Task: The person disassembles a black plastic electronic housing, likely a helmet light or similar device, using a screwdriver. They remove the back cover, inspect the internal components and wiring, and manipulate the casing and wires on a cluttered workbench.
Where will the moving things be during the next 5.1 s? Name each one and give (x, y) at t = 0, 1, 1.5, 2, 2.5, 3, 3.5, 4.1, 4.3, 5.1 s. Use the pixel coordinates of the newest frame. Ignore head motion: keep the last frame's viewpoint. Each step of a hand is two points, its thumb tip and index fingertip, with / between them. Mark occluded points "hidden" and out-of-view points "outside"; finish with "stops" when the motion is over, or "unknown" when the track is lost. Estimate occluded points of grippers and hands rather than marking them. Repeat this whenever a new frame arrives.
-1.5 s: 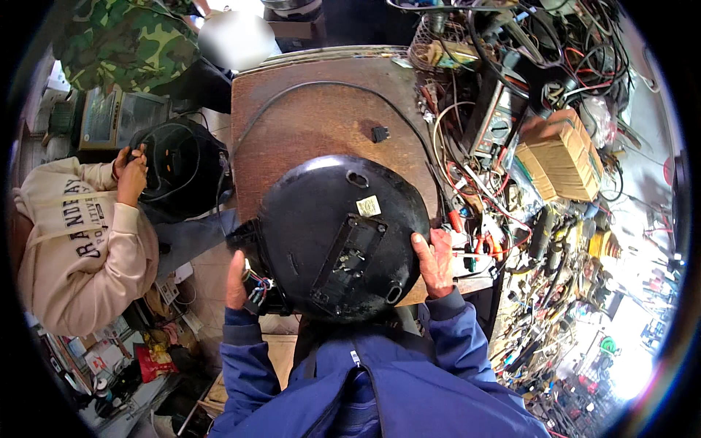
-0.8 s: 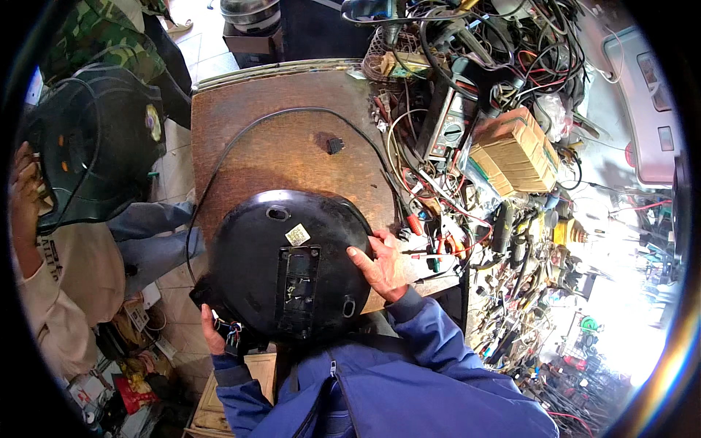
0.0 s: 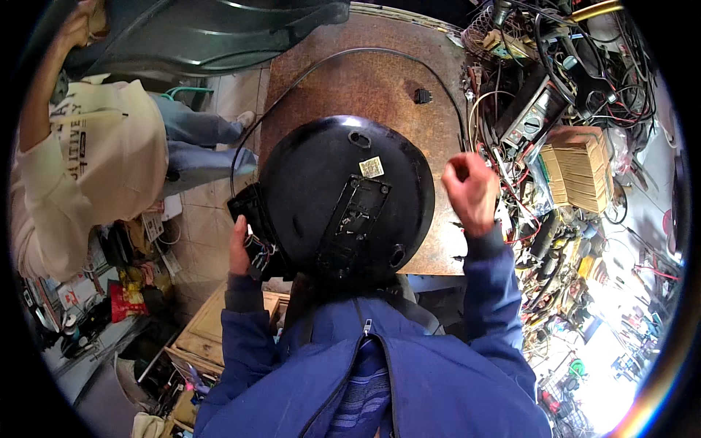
round black electric griddle with exposed wires: (345, 199) (338, 203) (340, 206) (337, 207) (341, 201) (347, 225) (260, 254) (178, 272) (167, 270) (102, 235)
black power cord of the round griddle: (370, 49) (395, 55) (407, 35) (376, 71) (365, 66) (313, 93) (269, 158) hidden hidden hidden
left hand: (236, 213)/(253, 211) (234, 219)/(252, 209) (233, 221)/(248, 211) (234, 221)/(252, 212) (236, 219)/(253, 213) (239, 256)/(255, 248) (193, 301)/(208, 293) (156, 320)/(164, 313) (150, 319)/(156, 313) (91, 277)/(98, 270)
right hand: (445, 171)/(448, 169) (457, 144)/(469, 142) (487, 104)/(491, 106) (449, 196)/(446, 193) (430, 176)/(431, 179) (434, 202)/(436, 201) (304, 206)/(314, 201) (171, 223)/(186, 224) (154, 223)/(169, 220) (87, 196)/(98, 193)

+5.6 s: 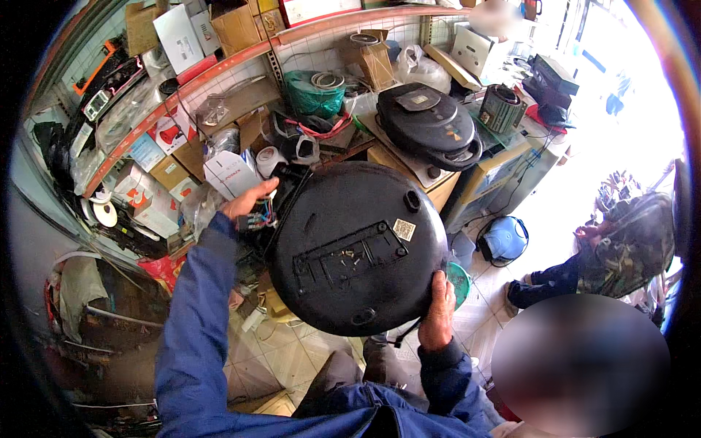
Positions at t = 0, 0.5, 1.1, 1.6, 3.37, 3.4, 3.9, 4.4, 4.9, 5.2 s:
round black electric griddle with exposed wires: (355, 247) (358, 197) (352, 192) (352, 196) (349, 220) (349, 220) (349, 220) hidden hidden hidden
left hand: (269, 182)/(276, 194) (318, 145)/(315, 157) (319, 139)/(315, 151) (310, 156)/(311, 165) (298, 256)/(306, 261) (300, 265)/(307, 270) (350, 339)/(352, 339) (465, 392)/(461, 390) outside/(535, 434) outside
right hand: (440, 274)/(428, 275) (406, 253)/(406, 258) (399, 258)/(395, 258) (405, 259)/(397, 256) (387, 289)/(366, 290) (375, 294)/(359, 298) (447, 426)/(447, 420) outside outside outside

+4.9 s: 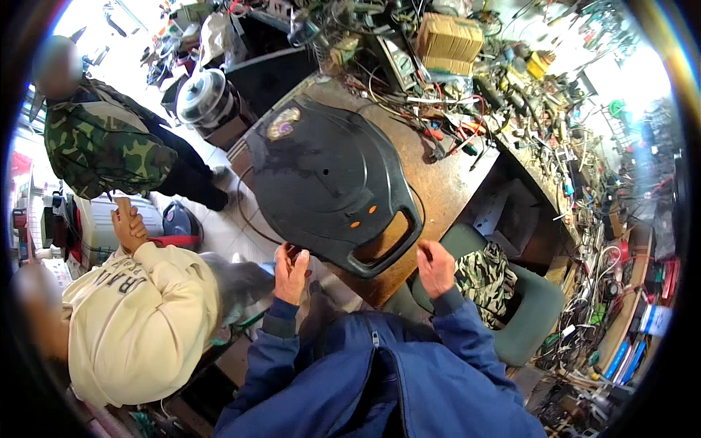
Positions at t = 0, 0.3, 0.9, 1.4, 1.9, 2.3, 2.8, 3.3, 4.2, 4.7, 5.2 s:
dark electric griddle with sticker and orange lights: (326, 181) (325, 184) (326, 182) (327, 161) (329, 170) (315, 192) (323, 203) (332, 203) (332, 192) (333, 184) (333, 184)
black power cord with bulky plug: (243, 210) (243, 210) (243, 210) (243, 210) (414, 212) (426, 214) (430, 203) (430, 203) (473, 154) (366, 165) (389, 237)
small black switch: hidden hidden hidden hidden hidden (338, 127) (346, 125) (365, 102) stops
left hand: (302, 254)/(292, 243) (329, 252)/(316, 244) (343, 256)/(343, 253) (308, 235)/(306, 236) (329, 249)/(327, 248) (333, 281)/(331, 276) (358, 280)/(350, 272) (365, 276)/(360, 270) (341, 269)/(344, 266) (410, 219)/(405, 209) (359, 339)/(352, 338)
right hand: (419, 252)/(421, 246) (434, 219)/(434, 215) (430, 246)/(429, 245) (426, 217)/(427, 209) (431, 231)/(427, 226) (437, 235)/(437, 229) (361, 132)/(344, 117) (393, 131)/(391, 117) (463, 151)/(458, 153) (443, 236)/(433, 225) (416, 167)/(424, 161)

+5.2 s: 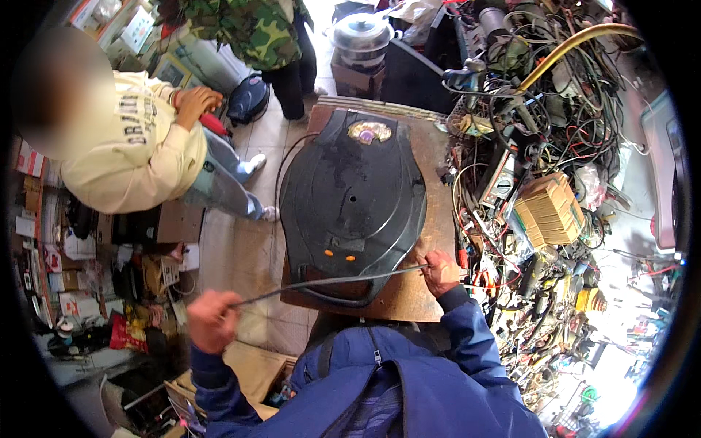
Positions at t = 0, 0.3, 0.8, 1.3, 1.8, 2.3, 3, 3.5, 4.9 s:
black power cord with bulky plug: (329, 281) (338, 272) (352, 307) (317, 284) (330, 300) (345, 296) (346, 295) (355, 300) (266, 301)
red and black multimeter probes: (466, 295) (466, 295) (466, 295) (466, 295) (466, 295) (466, 295) (466, 295) (454, 296) (424, 272)
left hand: (236, 305)/(234, 299) (238, 296)/(223, 280) (329, 311)/(334, 297) (324, 285)/(319, 274) (336, 299)/(330, 289) (349, 299)/(342, 288) (349, 298)/(344, 283) (350, 303)/(348, 286) (287, 296)/(271, 274)
right hand: (419, 260)/(429, 263) (413, 295)/(432, 298) (369, 315)/(366, 291) (459, 259)/(459, 256) (492, 197)/(500, 191) (486, 208)/(499, 178) (498, 271)/(502, 271) (462, 298)/(457, 310) (417, 272)/(420, 269)

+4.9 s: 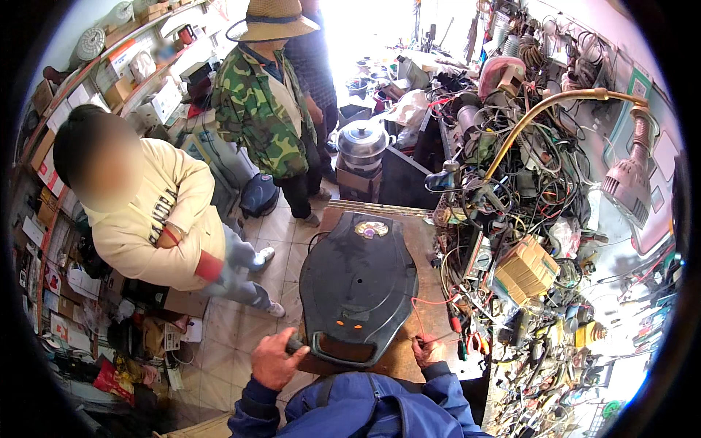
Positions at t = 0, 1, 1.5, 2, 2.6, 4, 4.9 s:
dark electric griddle with sticker and orange lights: (357, 285) (357, 285) (357, 285) (357, 285) (357, 285) (357, 289) (347, 309)
black power cord with bulky plug: (295, 346) (289, 342) (295, 343) (296, 343) (314, 345) (259, 328) (296, 340)
red and black multimeter probes: (421, 339) (339, 339) (332, 342) (330, 346) (346, 346) (295, 331) (326, 342)
left hand: (307, 350)/(294, 332) (294, 351)/(296, 331) (300, 353)/(301, 336) (304, 352)/(302, 334) (321, 352)/(319, 336) (263, 330)/(263, 318) (302, 342)/(299, 334)
right hand: (414, 341)/(417, 339) (341, 329)/(327, 328) (332, 333)/(319, 333) (332, 336)/(314, 336) (350, 338)/(329, 337) (345, 363)/(348, 363) (385, 255)/(392, 256)

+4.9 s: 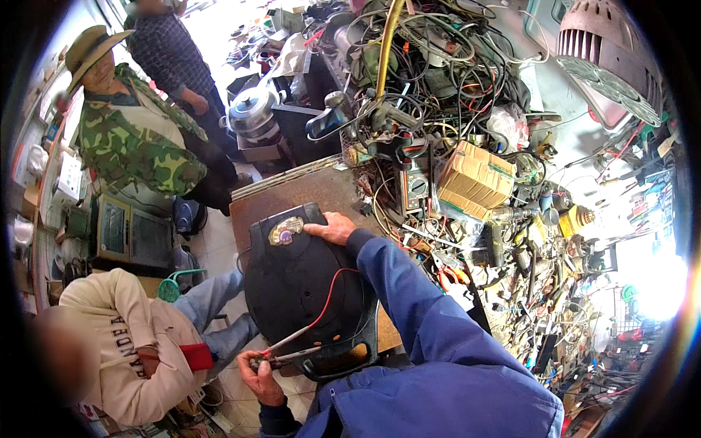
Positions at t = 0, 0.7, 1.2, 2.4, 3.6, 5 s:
black power cord with bulky plug: (256, 364) (270, 347) stops
left hand: (262, 364)/(257, 356) (274, 346)/(272, 341) stops

